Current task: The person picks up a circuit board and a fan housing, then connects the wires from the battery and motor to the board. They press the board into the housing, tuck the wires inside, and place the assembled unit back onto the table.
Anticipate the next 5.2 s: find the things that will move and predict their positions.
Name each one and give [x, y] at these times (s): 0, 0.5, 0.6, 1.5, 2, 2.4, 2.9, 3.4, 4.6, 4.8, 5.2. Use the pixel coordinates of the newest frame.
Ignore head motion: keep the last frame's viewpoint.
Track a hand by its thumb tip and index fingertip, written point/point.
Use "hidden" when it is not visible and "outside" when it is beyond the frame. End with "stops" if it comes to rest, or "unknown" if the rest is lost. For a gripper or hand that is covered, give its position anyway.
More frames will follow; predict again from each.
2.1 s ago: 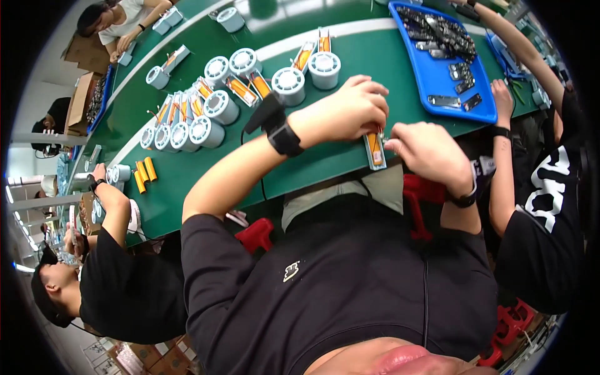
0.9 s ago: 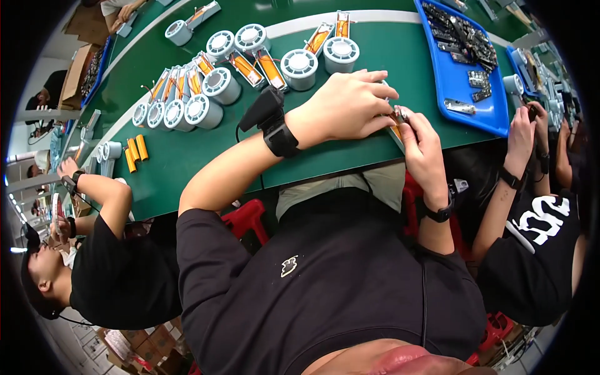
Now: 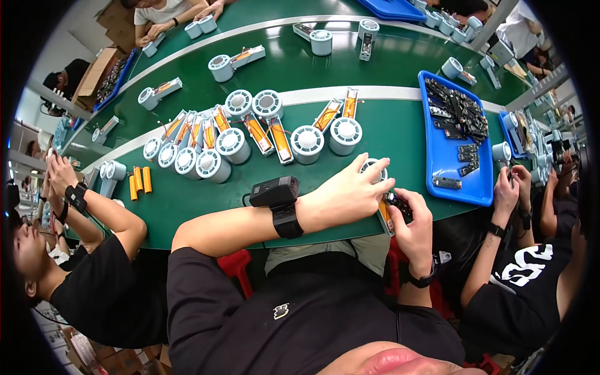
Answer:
light blue fan housing with battery: [380, 190] [382, 181] [382, 183] [347, 57] [348, 61] hidden hidden hidden hidden hidden hidden
black circuit board: [398, 203] [395, 200] [393, 202] [359, 61] [364, 62] hidden hidden hidden hidden hidden hidden
light blue fan housing with battery: [232, 64] [232, 64] [232, 64] [232, 64] [294, 49] [400, 211] [373, 191] [377, 184] [370, 181] stops
black circuit board: [447, 183] [447, 183] [447, 183] [447, 183] [447, 183] [440, 180] [448, 180] [369, 200] [361, 219] [362, 225] [361, 218]
left hand: [367, 200]/[376, 191] [371, 195]/[377, 189] [369, 197]/[376, 192] [342, 61]/[342, 60] [296, 57]/[284, 47] [372, 196]/[396, 191] [363, 186]/[376, 175] [365, 207]/[363, 195] [365, 224]/[358, 216] [365, 224]/[359, 217] [362, 229]/[364, 229]
right hand: [395, 207]/[398, 189] [388, 205]/[393, 186] [390, 209]/[393, 190] [411, 193]/[394, 197] [408, 196]/[396, 201] [451, 175]/[451, 167] [453, 178]/[454, 175] [394, 199]/[396, 191] [390, 194]/[387, 188] stops

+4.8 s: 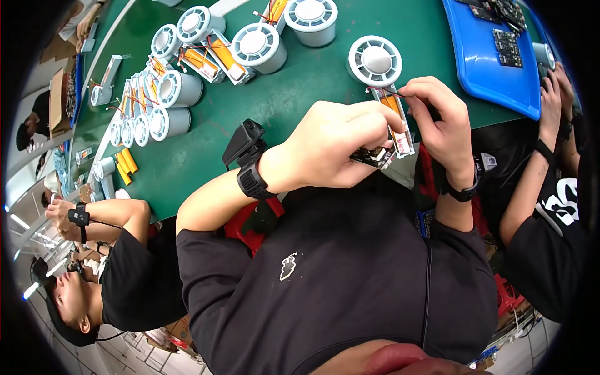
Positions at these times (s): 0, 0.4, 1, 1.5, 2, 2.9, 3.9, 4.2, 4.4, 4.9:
light blue fan housing with battery: [383, 87] [382, 86] [375, 80] [373, 78] [373, 78] [342, 79] [386, 77] [387, 81] [392, 81] [397, 73]
black circuit board: [372, 156] [369, 145] [364, 130] hidden hidden [324, 126] [357, 124] [359, 132] [363, 130] [374, 125]
left hand: [379, 149]/[366, 144] [378, 151]/[379, 152] [371, 141]/[371, 126] [363, 139]/[368, 135] [361, 142]/[366, 138] [340, 124]/[338, 114] [368, 147]/[374, 106] [364, 149]/[369, 112] [369, 149]/[370, 111] [375, 146]/[374, 109]
right hand: [411, 96]/[406, 90] [408, 96]/[402, 90] [404, 93]/[400, 89] [404, 93]/[401, 89] [404, 93]/[400, 88] [382, 96]/[376, 88] [398, 119]/[392, 92] [400, 122]/[398, 108] [395, 122]/[395, 114] [392, 101]/[396, 94]

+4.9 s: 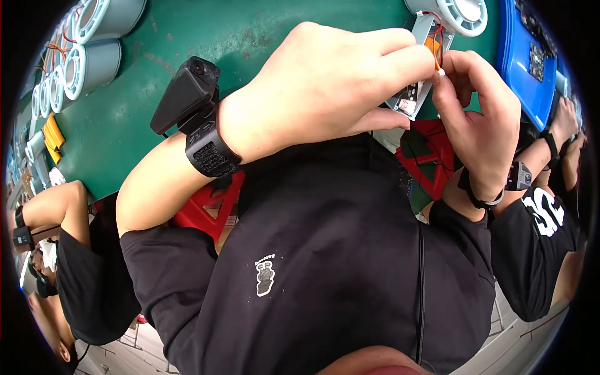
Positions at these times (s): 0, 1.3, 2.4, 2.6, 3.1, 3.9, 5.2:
light blue fan housing with battery: [437, 37] [406, 48] stops
black circuit board: [409, 93] [362, 45] [393, 86] [395, 97] [406, 79] [397, 88] [381, 54]
left hand: [397, 117]/[418, 74] [378, 50]/[398, 31] [383, 96]/[408, 71] [393, 118]/[420, 101] [383, 84]/[440, 62] [377, 92]/[427, 64] [364, 64]/[401, 31]
right hand: [432, 69]/[441, 62] [407, 75]/[410, 60] [416, 79]/[434, 77] [425, 85]/[450, 79] [462, 95]/[475, 70] [431, 81]/[448, 77] [396, 46]/[394, 35]

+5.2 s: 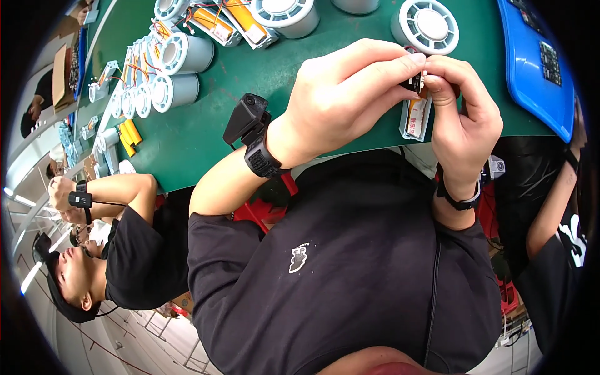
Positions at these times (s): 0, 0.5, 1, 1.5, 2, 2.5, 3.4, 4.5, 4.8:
black circuit board: [412, 82] [409, 85] [405, 83] [395, 69] [374, 49] [358, 55] [407, 103] [407, 80] [417, 93]
left hand: [403, 92]/[422, 61] [401, 93]/[416, 64] [392, 85]/[410, 64] [393, 75]/[400, 49] [392, 59]/[379, 23] [382, 66]/[376, 29] [405, 112]/[428, 94] [399, 93]/[421, 68] [401, 96]/[430, 74]
right hand: [426, 74]/[422, 64] [423, 78]/[417, 67] [415, 81]/[413, 67] [402, 83]/[421, 56] [390, 79]/[409, 52] [427, 67]/[434, 50] [444, 97]/[439, 89] [469, 88]/[459, 67] [458, 83]/[455, 68]

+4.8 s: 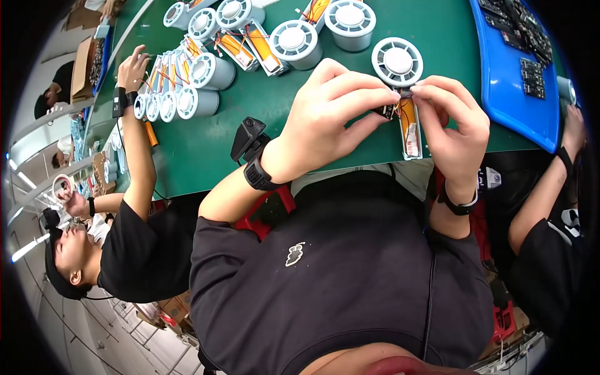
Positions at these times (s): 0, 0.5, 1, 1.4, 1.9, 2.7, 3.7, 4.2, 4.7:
light blue fan housing with battery: [402, 89] [402, 89] [402, 89] [402, 89] [402, 89] [402, 89] [402, 89] [395, 112] [392, 106]
black circuit board: [384, 110] [363, 101] [365, 90] [366, 75] [372, 76] [364, 73] [393, 126] [401, 105] [409, 93]
left hand: [373, 114]/[391, 93] [358, 108]/[375, 87] [368, 110]/[384, 84] [371, 108]/[382, 82] [381, 110]/[389, 85] [374, 108]/[385, 87] [391, 117]/[393, 106] [385, 100]/[394, 92] [386, 97]/[383, 91]
right hand: [422, 99]/[416, 87] [417, 100]/[415, 90] [394, 104]/[392, 93] [392, 93]/[391, 87] [398, 99]/[410, 78] [387, 115]/[397, 87] [391, 140]/[399, 131] [401, 121]/[411, 115] [407, 100]/[405, 88]

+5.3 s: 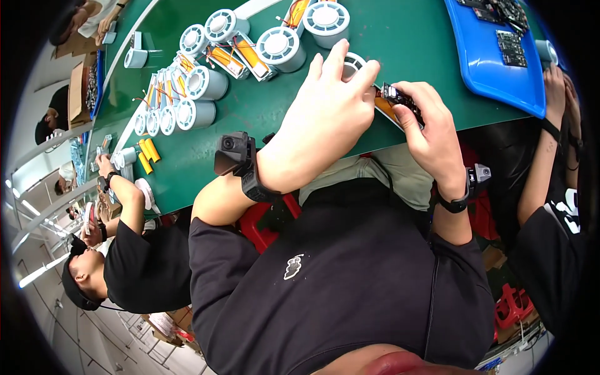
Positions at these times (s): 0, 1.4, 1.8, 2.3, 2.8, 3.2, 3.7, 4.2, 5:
light blue fan housing with battery: [371, 89] outside outside outside hidden hidden hidden hidden hidden
black circuit board: [401, 99] outside outside hidden hidden hidden hidden hidden hidden
light blue fan housing with battery: hidden outside [390, 40] [389, 57] stops
black circuit board: hidden hidden hidden [473, 5] [376, 123] [357, 71] hidden hidden hidden
left hand: [353, 99]/[361, 91] outside [212, 10]/[210, 2] [329, 145]/[327, 136] [368, 117]/[370, 96] [355, 86]/[361, 65] [390, 65]/[391, 49] [383, 47]/[379, 36] [395, 53]/[390, 48]

